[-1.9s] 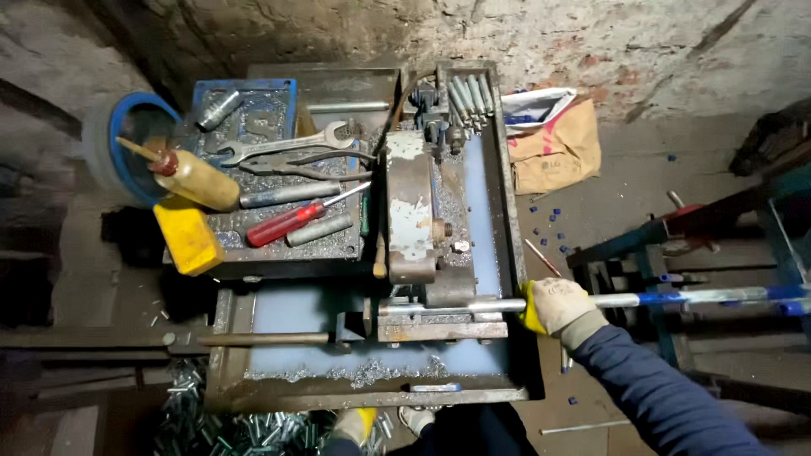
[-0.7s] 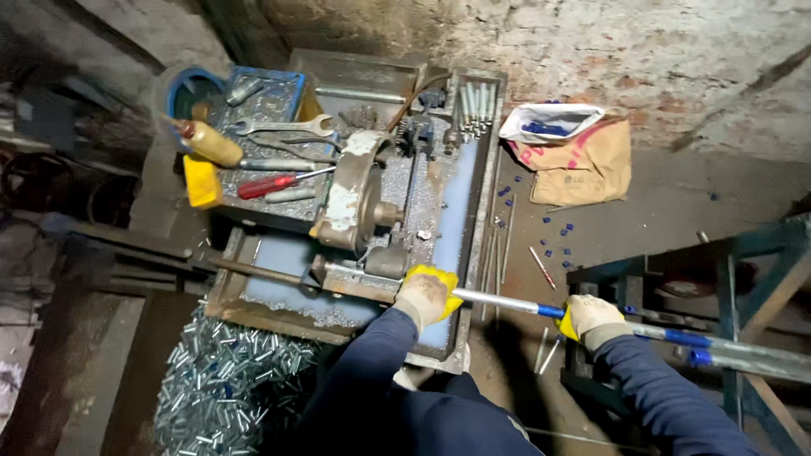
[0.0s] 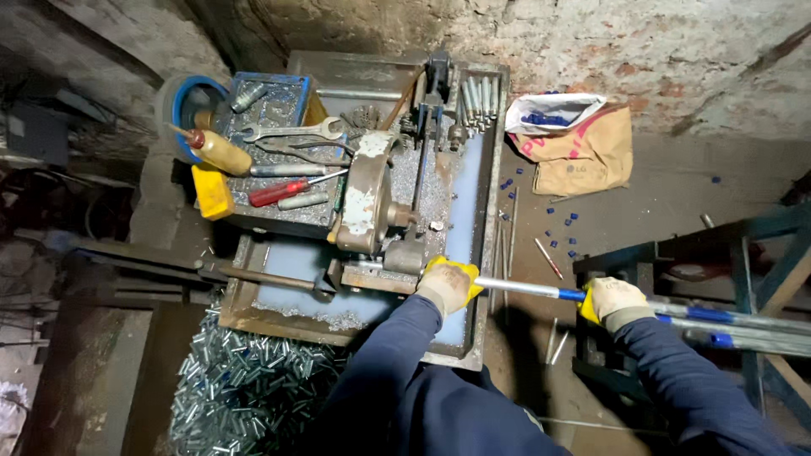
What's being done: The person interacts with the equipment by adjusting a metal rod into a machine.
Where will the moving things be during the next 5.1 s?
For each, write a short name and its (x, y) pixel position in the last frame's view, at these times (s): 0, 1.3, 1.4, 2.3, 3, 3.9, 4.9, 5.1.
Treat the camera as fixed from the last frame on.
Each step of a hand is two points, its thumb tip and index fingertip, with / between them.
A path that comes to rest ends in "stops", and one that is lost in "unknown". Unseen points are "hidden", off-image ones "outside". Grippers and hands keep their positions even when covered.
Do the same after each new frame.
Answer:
long metal rod with blue tape bands: (570, 295) (569, 293) (574, 292) (579, 293) (570, 296) (566, 287) (568, 282) (567, 277)
left hand: (481, 288)/(470, 284) (488, 291)/(475, 289) (490, 284)/(479, 282) (490, 288)/(476, 280) (482, 289)/(472, 284) (483, 277)/(472, 272) (492, 277)/(483, 272) (487, 272)/(478, 270)
right hand: (596, 297)/(593, 304) (577, 313)/(584, 306) (576, 307)/(586, 299) (624, 306)/(630, 299) (592, 299)/(593, 301) (564, 292)/(586, 281) (581, 299)/(595, 289) (574, 294)/(588, 289)

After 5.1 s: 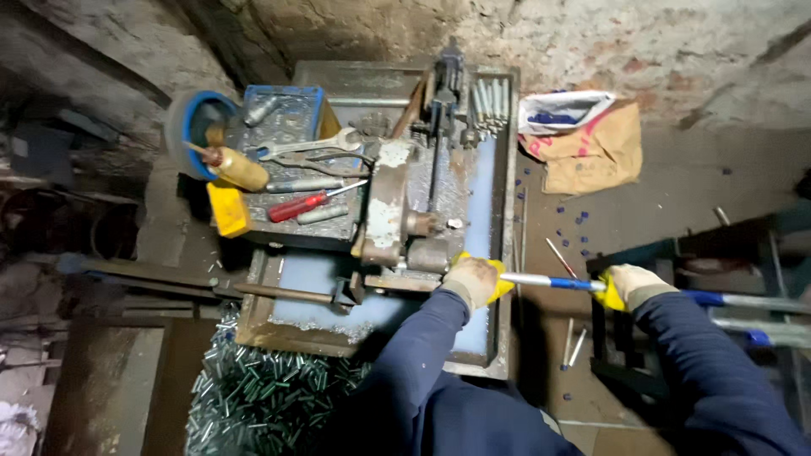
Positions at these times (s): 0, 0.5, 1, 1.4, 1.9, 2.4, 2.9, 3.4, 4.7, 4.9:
long metal rod with blue tape bands: (583, 285) (594, 303) (591, 304) (588, 298) (587, 292) (590, 307) (596, 295) (589, 290) (599, 299) (598, 298)
left hand: (502, 283)/(492, 281) (506, 301)/(488, 294) (505, 300)/(490, 294) (506, 294)/(490, 291) (505, 288)/(488, 285) (504, 305)/(488, 297) (506, 294)/(492, 287) (505, 287)/(490, 280) (497, 298)/(488, 293) (496, 295)/(488, 290)
right hand: (590, 301)/(603, 295) (654, 317)/(661, 310) (615, 320)/(626, 307) (618, 309)/(625, 297) (610, 307)/(621, 288) (601, 313)/(613, 306) (616, 304)/(621, 302) (606, 301)/(616, 290) (613, 309)/(618, 305) (610, 310)/(618, 305)

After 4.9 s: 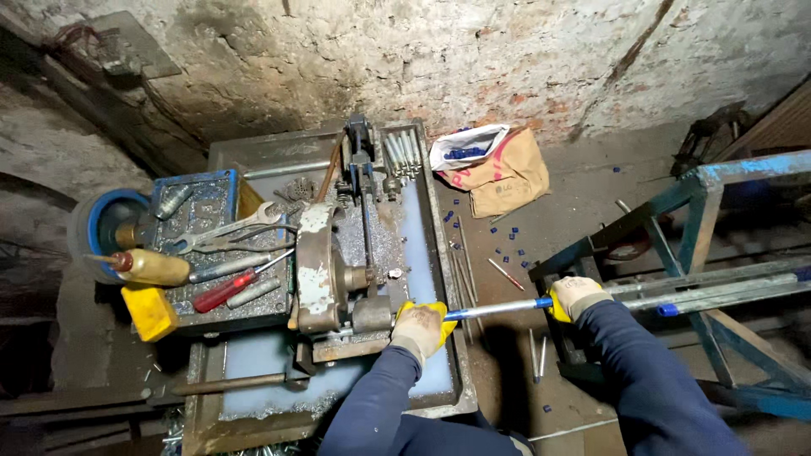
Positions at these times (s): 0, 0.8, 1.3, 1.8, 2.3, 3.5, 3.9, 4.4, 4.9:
right hand: (552, 310)/(558, 304) (546, 315)/(553, 306) (554, 309)/(557, 293) (549, 310)/(554, 301) (488, 314)/(494, 308) (487, 316)/(497, 311) (486, 326)/(500, 310) (599, 303)/(602, 297) (566, 312)/(568, 303)

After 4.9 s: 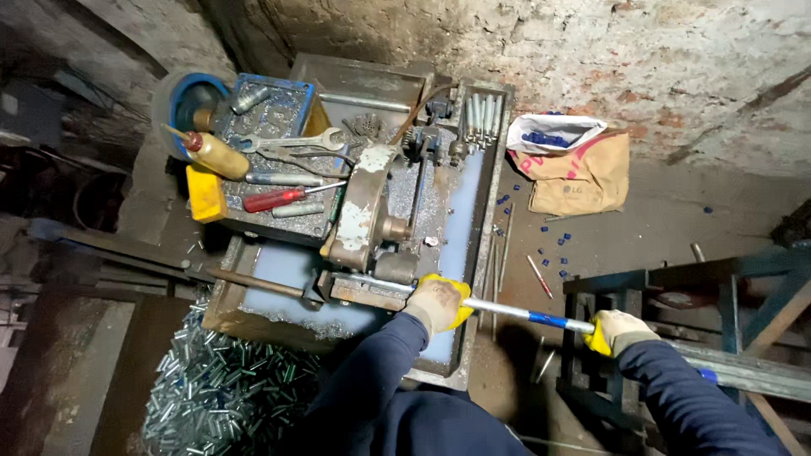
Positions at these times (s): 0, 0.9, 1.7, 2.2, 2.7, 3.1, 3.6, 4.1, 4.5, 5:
long metal rod with blue tape bands: (573, 324) (562, 320) (563, 315) (564, 322) (562, 311) (568, 317) (567, 324) (563, 328) (570, 324) (565, 321)
right hand: (589, 340)/(595, 333) (594, 336)/(600, 325) (580, 321)/(592, 315) (581, 333)/(591, 330) (577, 322)/(593, 319) (623, 330)/(628, 326) (601, 344)/(615, 335) (607, 348)/(618, 338) (588, 341)/(602, 330) (596, 337)/(603, 329)

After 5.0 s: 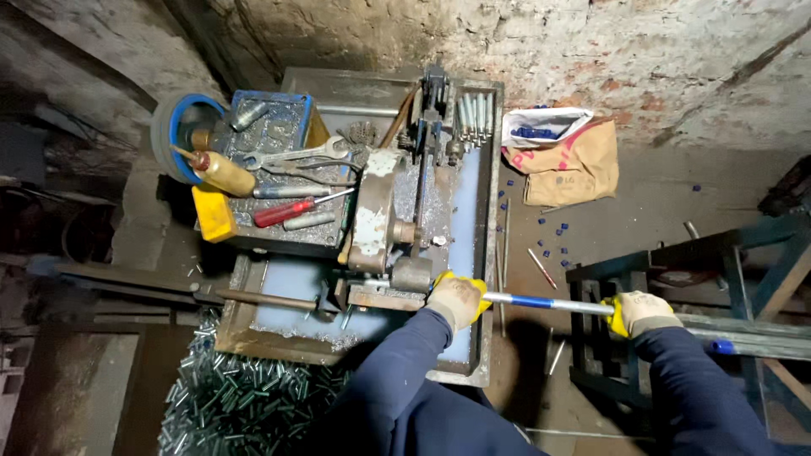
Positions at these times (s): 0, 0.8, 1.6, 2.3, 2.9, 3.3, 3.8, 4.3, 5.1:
right hand: (610, 320)/(616, 311) (594, 309)/(602, 305) (599, 308)/(606, 299) (645, 325)/(645, 316) (610, 315)/(615, 311) (609, 321)/(617, 311) (591, 313)/(610, 294) (600, 321)/(608, 311) (599, 307)/(607, 294)

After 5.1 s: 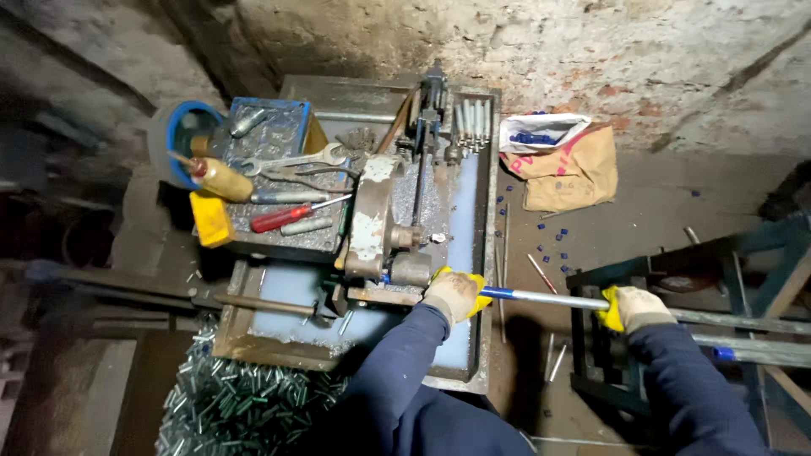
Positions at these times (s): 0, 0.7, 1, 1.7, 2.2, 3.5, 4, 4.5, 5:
long metal rod with blue tape bands: (579, 303) (583, 315) (583, 316) (580, 305) (585, 320) (588, 316) (584, 316) (581, 312) (581, 305)
left hand: (491, 298)/(479, 293) (491, 313)/(481, 306) (491, 313)/(479, 307) (492, 304)/(478, 297) (490, 317)/(477, 310) (492, 314)/(479, 305) (492, 312)/(480, 306) (491, 310)/(478, 306) (491, 303)/(477, 296)
right hand: (602, 315)/(611, 302) (617, 330)/(625, 320) (616, 328)/(627, 322) (610, 322)/(623, 306) (603, 331)/(618, 325) (659, 331)/(659, 324) (617, 333)/(629, 322) (622, 330)/(631, 322) (598, 315)/(619, 305)

